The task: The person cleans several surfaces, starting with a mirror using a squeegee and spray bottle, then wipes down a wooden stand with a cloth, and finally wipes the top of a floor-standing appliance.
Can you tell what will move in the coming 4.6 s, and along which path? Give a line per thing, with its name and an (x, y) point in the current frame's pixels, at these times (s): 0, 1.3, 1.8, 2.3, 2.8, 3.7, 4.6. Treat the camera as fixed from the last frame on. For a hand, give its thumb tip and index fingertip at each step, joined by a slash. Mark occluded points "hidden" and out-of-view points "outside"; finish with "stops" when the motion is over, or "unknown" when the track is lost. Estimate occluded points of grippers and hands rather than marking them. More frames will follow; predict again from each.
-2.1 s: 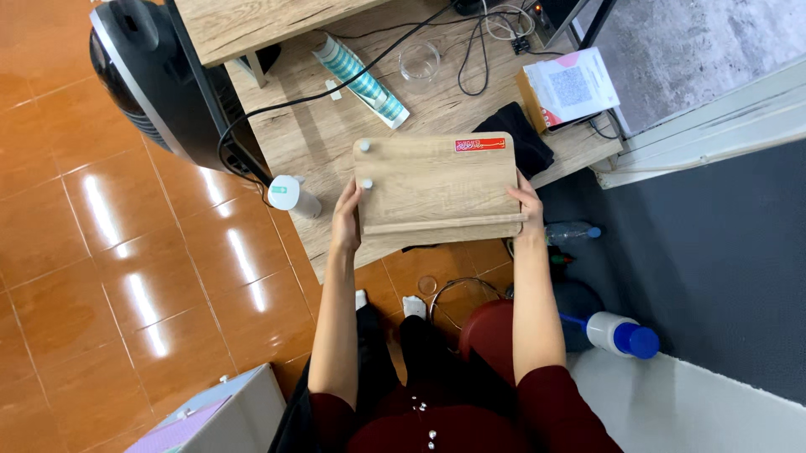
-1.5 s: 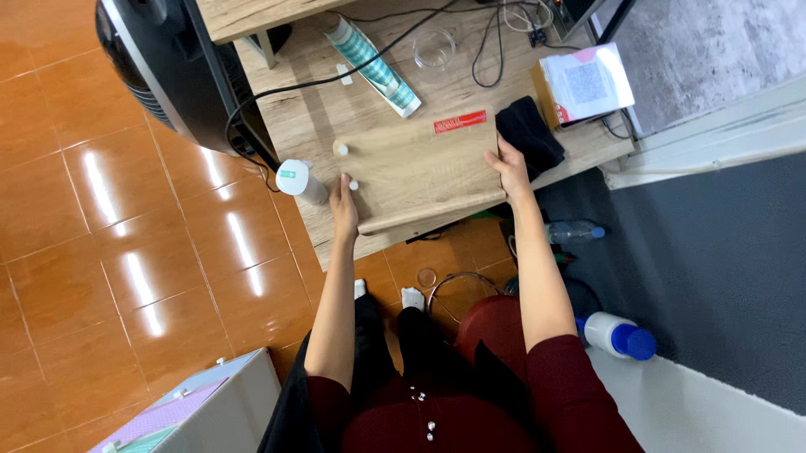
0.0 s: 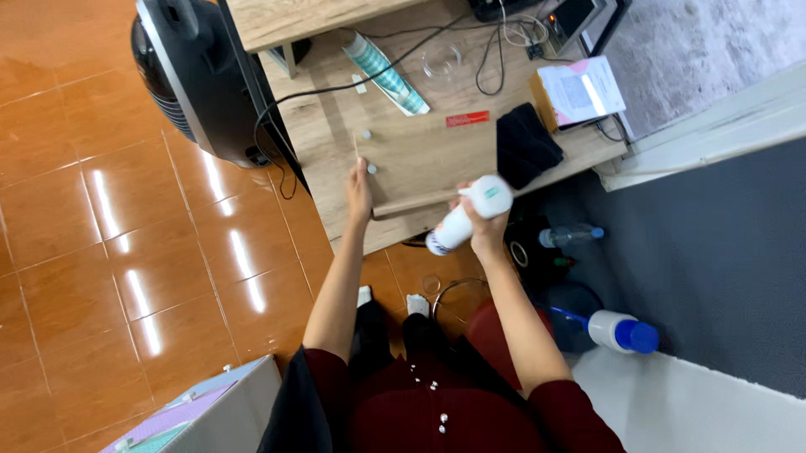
wooden stand with red sticker: (426, 161) (349, 178) (343, 182) (340, 184) (343, 191) (342, 181) (327, 169)
white spray bottle: (469, 214) (467, 169) (461, 143) stops
black cloth: (528, 146) (528, 146) (524, 148) (533, 146) (393, 134) (413, 168) (414, 177)
left hand: (360, 163)/(373, 169) (279, 195)/(297, 199) (273, 206)/(290, 208) (276, 212)/(291, 213) (287, 207)/(303, 211) (280, 198)/(299, 201) (263, 210)/(280, 202)
right hand: (463, 200)/(471, 185) (454, 162)/(465, 150) (483, 171)/(496, 127) (521, 153)/(540, 133) (381, 152)/(386, 118) (415, 191)/(391, 176) (408, 206)/(402, 181)

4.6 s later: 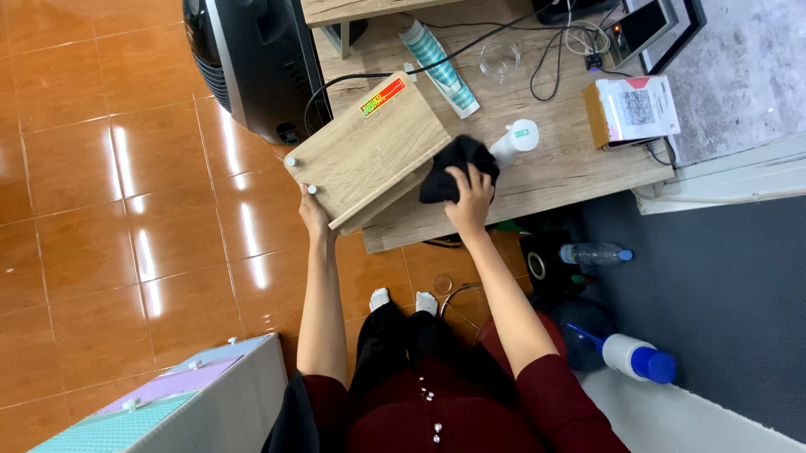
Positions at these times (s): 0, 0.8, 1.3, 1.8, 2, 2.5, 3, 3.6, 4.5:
wooden stand with red sticker: (368, 151) (369, 155) (391, 169) (398, 157) (399, 143) (377, 56) outside outside outside
black cloth: (458, 170) (562, 170) stops
left hand: (301, 186)/(316, 179) (302, 193)/(317, 187) (319, 197)/(333, 188) (314, 192)/(329, 181) (308, 178)/(326, 171) (274, 68)/(262, 40) outside outside outside
right hand: (450, 199)/(449, 172) (531, 175)/(554, 155) (535, 180)/(540, 165) (483, 137)/(484, 119) (488, 130)/(496, 100) (485, 42)/(473, 41) (439, 11)/outside outside outside

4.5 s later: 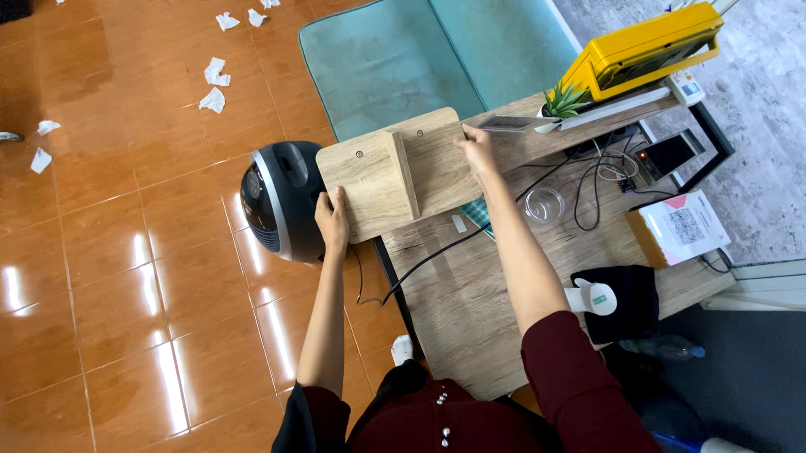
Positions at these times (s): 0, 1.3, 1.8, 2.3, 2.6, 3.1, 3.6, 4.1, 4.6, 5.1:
clear plastic cup: (543, 205) (543, 205) (543, 205) (543, 205) (543, 205) (543, 205) (543, 205) (543, 205) (527, 214) (479, 296)
teal patterned label strip: (479, 214) (479, 214) (479, 214) (479, 214) (479, 214) (479, 214) (487, 213) (482, 258) (457, 284) (447, 319)
clear acrylic sign holder: (516, 125) (516, 125) (503, 121) (498, 122) stops
left hand: (339, 188)/(339, 204) (365, 186)/(345, 189) (366, 185)/(345, 188) (363, 190)/(329, 183) (363, 208)/(342, 195) (424, 252)/(426, 247) (477, 266)/(479, 260) (472, 259)/(462, 258) (446, 290)/(439, 283) (434, 321)/(428, 317)
right hand: (453, 138)/(454, 125) (475, 157)/(479, 138) (498, 130)/(509, 118) (503, 133)/(513, 104) (481, 183)/(490, 166) (501, 247)/(505, 238) (496, 231)/(504, 219) (489, 272)/(491, 266) (523, 232)/(524, 226) (488, 314)/(485, 311)

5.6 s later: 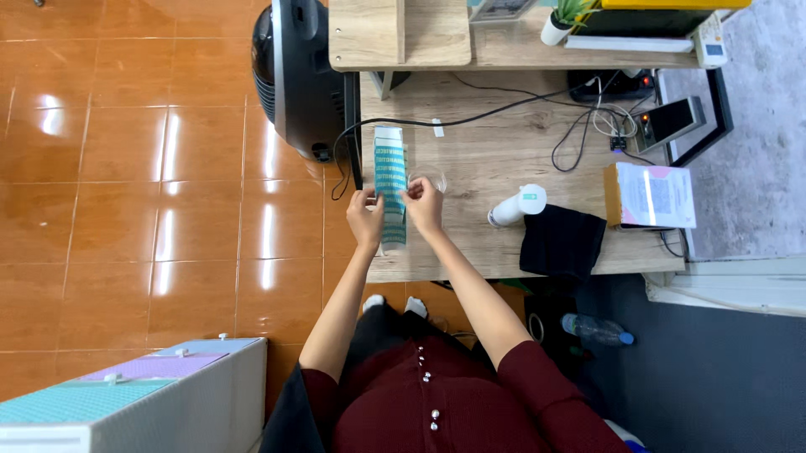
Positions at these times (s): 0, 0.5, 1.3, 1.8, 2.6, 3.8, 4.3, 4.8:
teal patterned label strip: (390, 184) (389, 204) (429, 162) (424, 167) (424, 167) hidden hidden hidden
teal patterned label strip: hidden hidden (396, 221) (396, 221) (381, 192) (426, 168) (426, 168) hidden
teal patterned label strip: hidden hidden (404, 250) (404, 250) (404, 250) (399, 230) (390, 216) (427, 160)
left hand: (382, 193)/(376, 190) (385, 213)/(363, 191) (414, 188)/(411, 181) (403, 186)/(394, 185) (374, 210)/(364, 204) (392, 206)/(383, 201) (378, 221)/(374, 219) (413, 170)/(410, 163)
right hand: (397, 191)/(407, 187) (401, 201)/(407, 203) (439, 186)/(443, 181) (424, 196)/(434, 188) (399, 211)/(402, 210) (415, 213)/(421, 217) (404, 226)/(408, 225) (436, 172)/(442, 171)

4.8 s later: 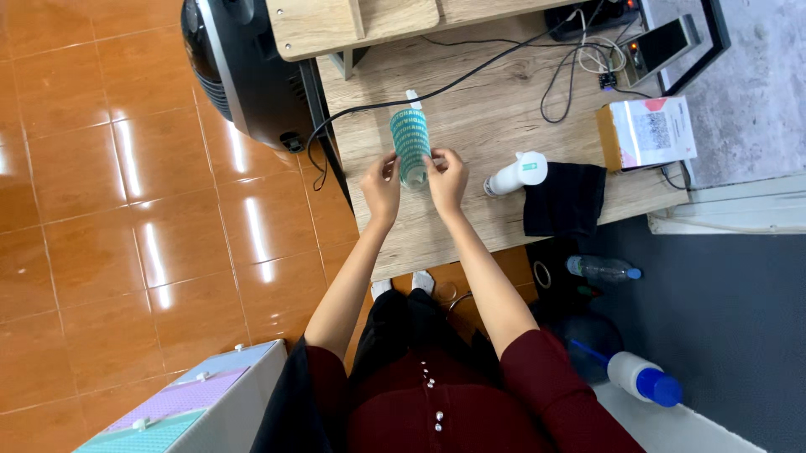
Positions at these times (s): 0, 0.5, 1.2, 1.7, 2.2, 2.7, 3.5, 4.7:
white spray bottle: (518, 174) (518, 174) (518, 174) (518, 174) (518, 174) (518, 174) (518, 174) (601, 259)
clear plastic cup: (414, 175) (413, 173) (410, 186) (414, 145) (401, 26) outside outside outside
teal patterned label strip: (411, 145) (410, 146) (403, 159) (409, 104) outside outside outside outside
left hand: (398, 160)/(394, 152) (397, 163)/(389, 159) (397, 186)/(389, 169) (409, 154)/(388, 123) (402, 34)/outside (396, 11)/outside (442, 141)/(439, 120) (549, 206)/(519, 198)
right hand: (423, 156)/(430, 154) (421, 165)/(433, 166) (425, 181)/(430, 173) (436, 137)/(440, 128) (426, 13)/(430, 4) outside (457, 156)/(463, 142) (595, 243)/(604, 233)

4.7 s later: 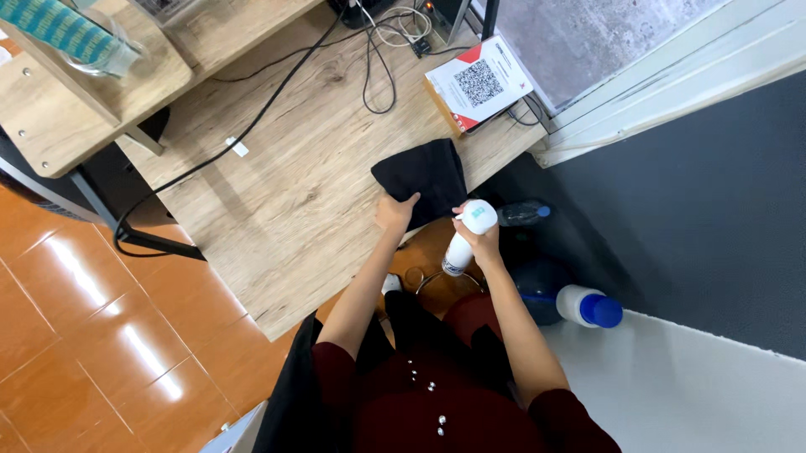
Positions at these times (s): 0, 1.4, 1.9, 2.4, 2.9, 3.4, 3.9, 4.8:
white spray bottle: (469, 235) (367, 303) (357, 334) (440, 290) (332, 342) (281, 337) (290, 290) (281, 221)
black cloth: (422, 180) (232, 343) (201, 374) (209, 361) (250, 330) (277, 338) (371, 246) (374, 146)
left hand: (420, 195)/(391, 197) (244, 352)/(229, 337) (218, 379)/(204, 365) (226, 368)/(208, 352) (264, 326)/(252, 312) (290, 340)/(279, 309) (298, 302)/(292, 269) (292, 223)/(273, 207)
right hand: (456, 223)/(462, 209) (352, 296)/(355, 286) (341, 334)/(341, 327) (430, 274)/(438, 263) (319, 347)/(317, 332) (267, 346)/(255, 292) (384, 241)/(389, 210) (357, 179)/(345, 149)

